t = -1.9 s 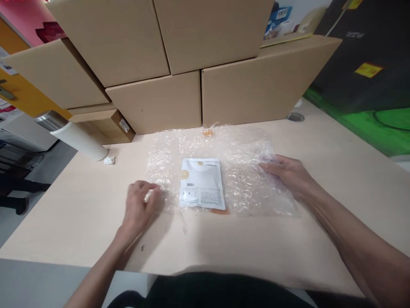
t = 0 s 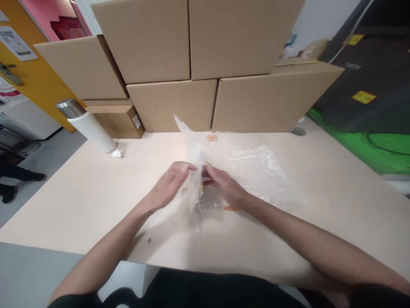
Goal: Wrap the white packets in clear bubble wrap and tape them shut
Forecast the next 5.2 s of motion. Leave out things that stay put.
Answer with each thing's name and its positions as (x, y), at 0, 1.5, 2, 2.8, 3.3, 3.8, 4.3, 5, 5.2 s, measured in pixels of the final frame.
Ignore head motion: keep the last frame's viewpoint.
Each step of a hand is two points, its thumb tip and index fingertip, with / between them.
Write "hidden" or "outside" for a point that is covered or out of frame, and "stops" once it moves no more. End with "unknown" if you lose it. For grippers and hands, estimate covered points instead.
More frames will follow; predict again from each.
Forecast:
white packet with yellow circles: (194, 184) (255, 173) (262, 180) (206, 172) (203, 174) (204, 171) stops
clear bubble wrap sheet: (227, 175) (255, 166) (259, 172) (208, 175) (208, 179) (208, 177) stops
left hand: (188, 167)/(196, 172) (273, 185)/(272, 171) (266, 179)/(268, 163) (192, 159)/(182, 150) (199, 171)/(195, 153) (201, 190)/(196, 155) (199, 189)/(192, 153) (206, 190)/(201, 154) (205, 194)/(202, 157)
right hand: (205, 165)/(191, 171) (283, 167)/(279, 164) (261, 156)/(266, 156) (212, 152)/(217, 147) (199, 177)/(199, 156) (201, 184)/(201, 153) (208, 195)/(205, 158) (204, 192)/(208, 157) (203, 192)/(208, 158)

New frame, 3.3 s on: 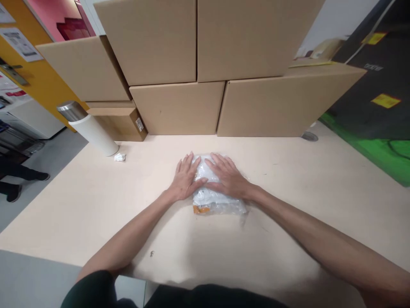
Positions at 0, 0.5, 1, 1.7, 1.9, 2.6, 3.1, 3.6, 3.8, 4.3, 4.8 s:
white packet with yellow circles: (209, 181) (209, 180) (210, 181) (210, 180) (209, 180) (211, 180) (211, 180) (212, 178) (213, 180) (214, 178) (214, 172)
clear bubble wrap sheet: (213, 187) (214, 185) (214, 185) (213, 183) (212, 183) (213, 183) (216, 182) (218, 180) (219, 183) (221, 181) (222, 176)
left hand: (205, 178)/(200, 159) (206, 198)/(201, 160) (204, 197)/(197, 158) (211, 199)/(206, 160) (210, 203)/(207, 163) (209, 205)/(205, 162) (217, 218)/(220, 178) (210, 199)/(222, 184) (219, 209)/(226, 187) (216, 201)/(220, 182) (210, 191)/(217, 183)
right hand: (204, 185)/(203, 161) (207, 193)/(207, 159) (214, 205)/(210, 163) (210, 201)/(213, 163) (209, 200)/(214, 164) (216, 200)/(216, 167) (243, 177)/(243, 167) (247, 178)/(246, 167) (250, 177)/(248, 167) (252, 177)/(250, 167) (254, 177)/(251, 166)

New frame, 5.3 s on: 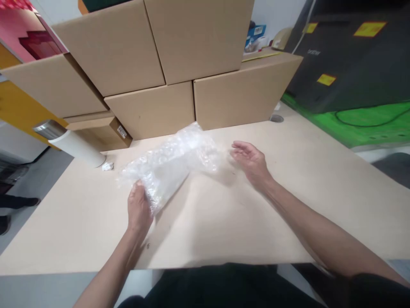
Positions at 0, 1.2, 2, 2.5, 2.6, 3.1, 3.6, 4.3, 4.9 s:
white packet with yellow circles: (159, 181) (179, 185) (185, 185) (185, 186) (175, 187) (153, 191) (153, 196) (151, 198) (175, 185)
clear bubble wrap sheet: (174, 164) (214, 177) (206, 178) (209, 178) (210, 178) (209, 180) (204, 181) (200, 182) (197, 183)
right hand: (231, 154)/(234, 145) (247, 160)/(258, 163) (251, 165)/(261, 168) (249, 167)/(259, 169) (249, 168)/(259, 169) (248, 169)/(259, 169) (252, 167)/(261, 163) (164, 194)/(159, 187) (175, 176)/(167, 190)

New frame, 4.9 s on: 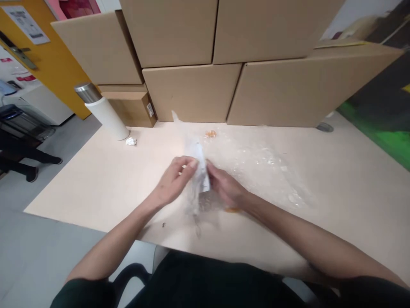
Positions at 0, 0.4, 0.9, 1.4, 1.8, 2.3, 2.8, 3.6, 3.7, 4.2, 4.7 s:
white packet with yellow circles: (201, 171) (210, 172) (206, 172) (234, 171) (258, 172) (257, 173) (255, 176) (263, 199) (258, 194) (231, 163) (230, 166)
clear bubble wrap sheet: (231, 174) (238, 170) (238, 170) (262, 170) (270, 174) (269, 174) (264, 175) (282, 215) (278, 209) (236, 170) (236, 170)
left hand: (195, 163)/(197, 166) (220, 177)/(223, 175) (201, 172)/(190, 157) (237, 162)/(236, 152) (283, 192)/(279, 177) (281, 195)/(279, 179) (251, 170)/(238, 146) (254, 152)/(264, 154) (237, 144)/(257, 152) (221, 151)/(216, 139) (228, 185)/(227, 147)
right hand: (206, 161)/(192, 174) (230, 173)/(225, 169) (217, 183)/(220, 185) (245, 176)/(235, 172) (290, 187)/(281, 188) (305, 172)/(301, 163) (276, 172)/(285, 170) (296, 184)/(278, 176) (292, 173)/(277, 167) (234, 155)/(240, 140) (225, 183)/(235, 146)

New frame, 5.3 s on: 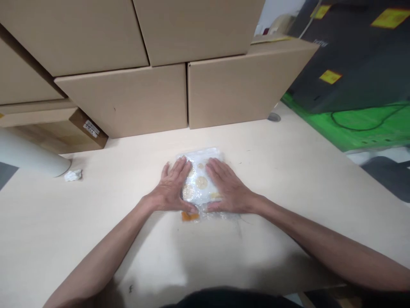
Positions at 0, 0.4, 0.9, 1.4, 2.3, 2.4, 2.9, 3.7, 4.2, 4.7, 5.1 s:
white packet with yellow circles: (202, 180) (202, 178) (201, 178) (200, 177) (195, 188) (190, 186) (195, 196) (163, 197) (174, 196) (177, 200) (182, 201)
clear bubble wrap sheet: (206, 186) (207, 186) (207, 186) (206, 184) (198, 200) (194, 196) (197, 201) (190, 188) (203, 188) (201, 191) (200, 193)
left hand: (196, 213)/(191, 161) (195, 208)/(190, 160) (191, 186)/(188, 156) (191, 207)/(184, 159) (163, 164)/(171, 171) (160, 165)/(166, 163) (166, 167)/(162, 153) (141, 197)/(131, 175) (191, 237)/(197, 218) (101, 234)/(90, 219) (165, 215)/(158, 225)
right hand: (206, 211)/(205, 163) (202, 190)/(204, 151) (198, 180)/(200, 151) (207, 205)/(206, 161) (226, 187)/(219, 167) (223, 176)/(213, 163) (198, 186)/(200, 184) (222, 162)/(223, 158) (231, 168)/(234, 165) unknown

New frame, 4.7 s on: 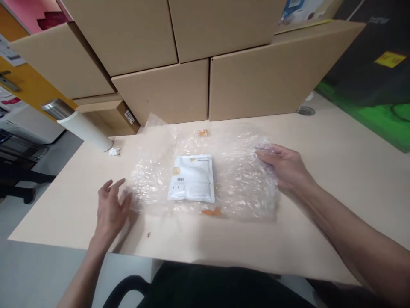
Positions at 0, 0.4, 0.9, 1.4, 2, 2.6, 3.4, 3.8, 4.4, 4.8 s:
white packet with yellow circles: (192, 179) (195, 180) (165, 181) (162, 182) (162, 180) (174, 180) (198, 175) (231, 166) (245, 166) (250, 189)
clear bubble wrap sheet: (213, 172) (212, 174) (213, 176) (208, 175) (207, 173) (214, 174) (222, 166) (240, 157) (249, 159) (253, 181)
left hand: (132, 189)/(126, 178) (180, 185)/(174, 193) (147, 187)/(141, 196) (144, 189)/(139, 196) (143, 184)/(139, 183) (155, 175)/(168, 176) (183, 169)/(172, 158) (234, 174)/(236, 152) (259, 183)/(260, 168) (240, 165)/(235, 136)

